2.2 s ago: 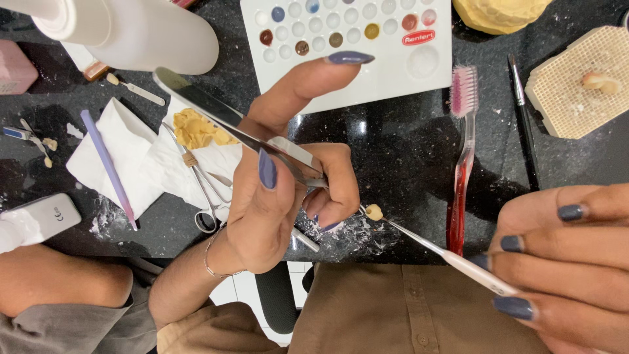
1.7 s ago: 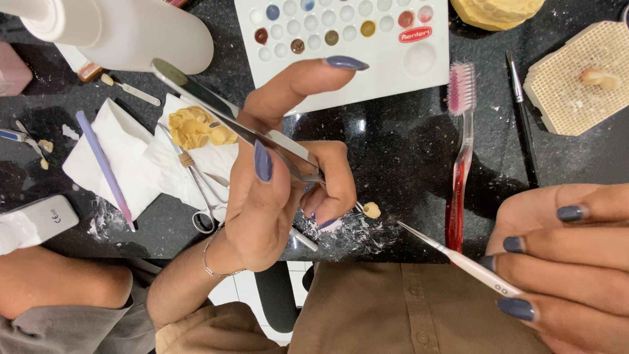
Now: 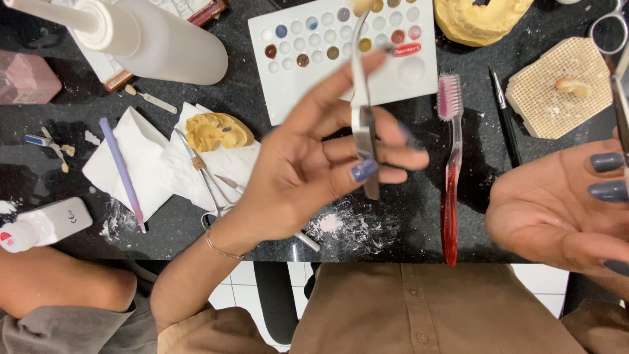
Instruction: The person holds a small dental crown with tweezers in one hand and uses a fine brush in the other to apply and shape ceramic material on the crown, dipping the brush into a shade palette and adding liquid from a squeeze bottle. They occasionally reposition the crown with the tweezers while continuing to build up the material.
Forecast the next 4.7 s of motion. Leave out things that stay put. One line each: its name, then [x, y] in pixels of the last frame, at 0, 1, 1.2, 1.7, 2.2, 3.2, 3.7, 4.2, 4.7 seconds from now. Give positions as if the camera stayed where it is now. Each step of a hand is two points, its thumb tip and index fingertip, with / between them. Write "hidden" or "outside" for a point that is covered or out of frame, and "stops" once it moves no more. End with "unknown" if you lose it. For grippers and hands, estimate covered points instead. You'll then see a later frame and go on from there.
curved metal tweezers: [362, 106] [355, 180] stops
small ivory dental crown: [363, 6] [424, 206] [424, 207] [429, 211] [427, 211] [423, 207] [421, 209] [424, 209] [427, 209]
white-handled fine brush: hidden [552, 280] [543, 278] [543, 289] [533, 294] [534, 288] [532, 288] [529, 294] [526, 289]
left hand: [364, 166]/[372, 72] [356, 176]/[377, 166] [356, 175]/[379, 166] [359, 178]/[382, 168] [359, 177]/[380, 168] [359, 176]/[377, 167] [364, 177]/[376, 168] [363, 178]/[377, 168] [363, 177]/[382, 168]

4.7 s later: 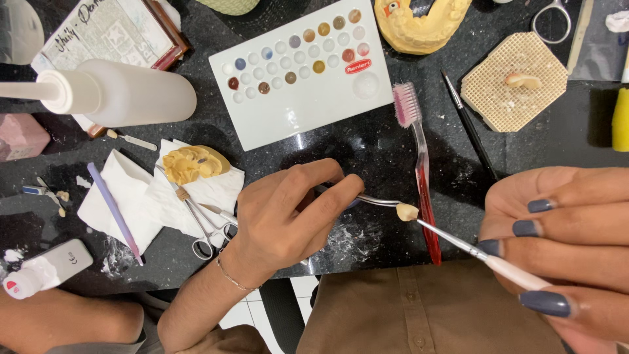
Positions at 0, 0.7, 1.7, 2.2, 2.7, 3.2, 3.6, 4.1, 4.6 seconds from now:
white-handled fine brush: [523, 278] [523, 282] [529, 276] [534, 285] [526, 282] [536, 291] [530, 290] [547, 293] [529, 291]
right hand: [508, 254]/[530, 269] [517, 258]/[531, 275] [512, 255]/[517, 267] [515, 254]/[516, 264] [518, 254]/[513, 262] [522, 256]/[512, 260] [525, 255]/[512, 259] [525, 259]/[513, 263] [532, 265]/[534, 267]

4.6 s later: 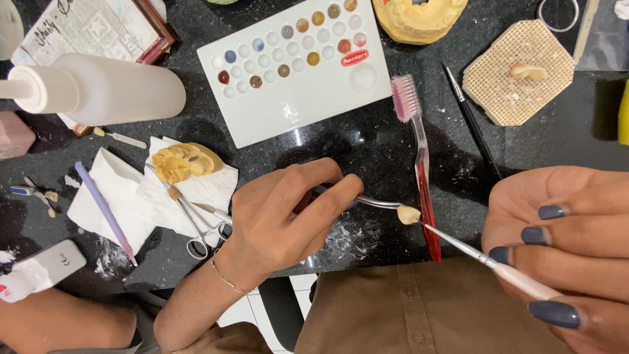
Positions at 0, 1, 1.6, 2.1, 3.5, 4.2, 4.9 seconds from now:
curved metal tweezers: [336, 194] [344, 164] [323, 148] [325, 148] [326, 160] [327, 160] [321, 195]
small ivory dental crown: [408, 214] [380, 159] [351, 121] [352, 121] [345, 112] stops
white-handled fine brush: [529, 285] [512, 257] [459, 206] [458, 207] [457, 208] [452, 199] [457, 210]
left hand: [339, 189]/[355, 177] [325, 173]/[331, 152] [315, 159]/[318, 140] [316, 160]/[320, 140] [329, 164]/[336, 171] [328, 165]/[336, 175] [328, 176]/[337, 197]
right hand: [532, 259]/[534, 261] [493, 253]/[505, 258] [446, 211]/[454, 210] [443, 219]/[448, 209] [445, 219]/[448, 206] [446, 216]/[450, 201] [455, 225]/[452, 211]

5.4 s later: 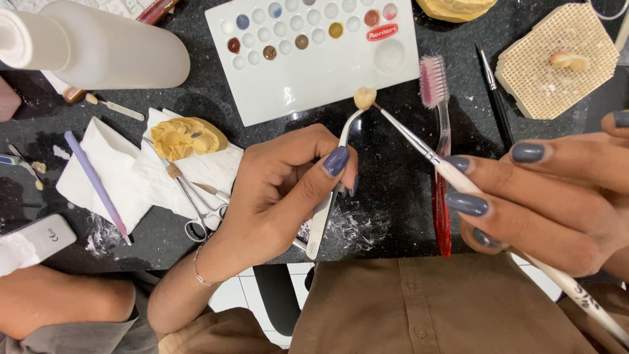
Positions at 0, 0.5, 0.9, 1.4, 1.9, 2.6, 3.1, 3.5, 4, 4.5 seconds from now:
curved metal tweezers: [331, 182] [331, 183] [348, 195] [363, 200] [357, 202] [356, 201] [357, 200] [357, 200] [358, 198] [364, 196]
small ivory dental crown: [365, 97] [365, 97] [349, 115] [365, 126] [364, 127] [363, 128] [357, 126] [358, 126] [361, 126] [357, 132]
white-handled fine brush: [480, 199] [477, 195] [511, 170] [493, 191] [486, 202] [485, 201] [494, 198] [478, 204] [483, 203] [518, 208]
left hand: [339, 164]/[348, 184] [339, 165]/[348, 186] [340, 154]/[355, 201] [358, 162]/[372, 206] [356, 164]/[368, 208] [356, 163]/[366, 207] [351, 158]/[382, 195] [353, 159]/[380, 197] [354, 159]/[383, 199] [364, 162]/[398, 191]
right hand: [467, 208]/[480, 211] [442, 206]/[453, 206] [507, 180]/[513, 177] [484, 212]/[501, 208] [484, 213]/[491, 204] [485, 211]/[495, 207] [491, 213]/[492, 207] [474, 214]/[478, 203] [463, 203]/[466, 200] [480, 193]/[500, 204]

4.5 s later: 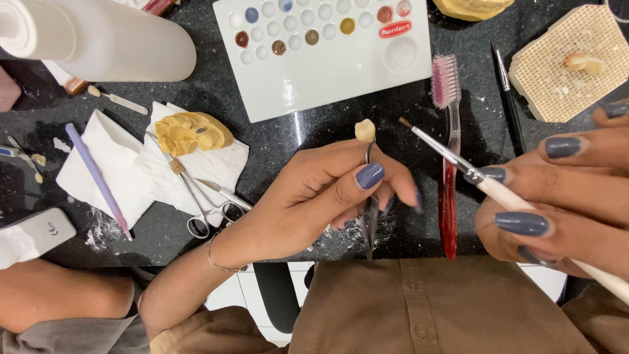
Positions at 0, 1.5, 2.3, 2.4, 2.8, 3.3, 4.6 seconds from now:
curved metal tweezers: [371, 197] [371, 179] stops
small ivory dental crown: [365, 131] [368, 115] [360, 116] [354, 118] [354, 120] [353, 119] [360, 121]
white-handled fine brush: [524, 211] [488, 196] [495, 199] [496, 203] [480, 208] [470, 205] [482, 201]
left hand: [372, 162]/[404, 192] [369, 157]/[404, 164] [368, 157]/[385, 176] [369, 158]/[381, 175] [370, 158]/[383, 173] [368, 160]/[384, 166] [371, 161]/[386, 166]
right hand: [485, 195]/[506, 207] [498, 202]/[507, 204] [494, 215]/[503, 213] [493, 223]/[499, 216] [504, 247]/[505, 220] [493, 251]/[497, 219] [521, 241]/[509, 225]

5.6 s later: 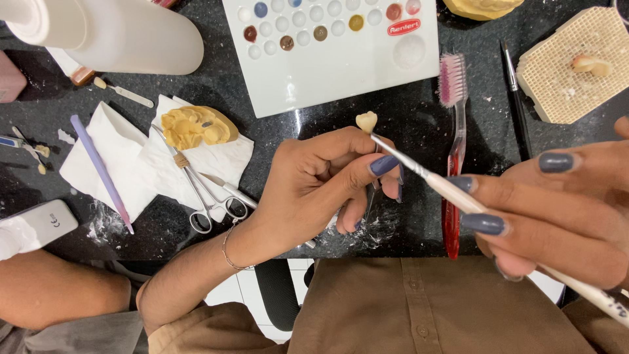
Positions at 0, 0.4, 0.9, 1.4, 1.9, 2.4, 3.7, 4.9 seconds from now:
curved metal tweezers: [375, 179] [375, 179] [375, 177] [366, 174] [376, 196] hidden [393, 183] [357, 144]
small ivory dental crown: [366, 121] [366, 121] [372, 123] [360, 120] [383, 212] [367, 244] [407, 225] [302, 119]
white-handled fine brush: [477, 209] [479, 211] [507, 216] [561, 214] [497, 135] [409, 136] [441, 108] [454, 106]
left hand: [375, 159]/[390, 169] [375, 157]/[388, 173] [377, 159]/[395, 179] [363, 159]/[378, 193] [380, 215]/[396, 203] [382, 240]/[401, 224] [399, 189]/[416, 173] [371, 158]/[376, 145]
right hand: [514, 247]/[504, 225] [515, 252]/[507, 236] [505, 255]/[504, 240] [497, 260]/[504, 240] [442, 204]/[457, 161] [389, 172]/[383, 145] [398, 161]/[403, 127] [407, 151]/[408, 120]

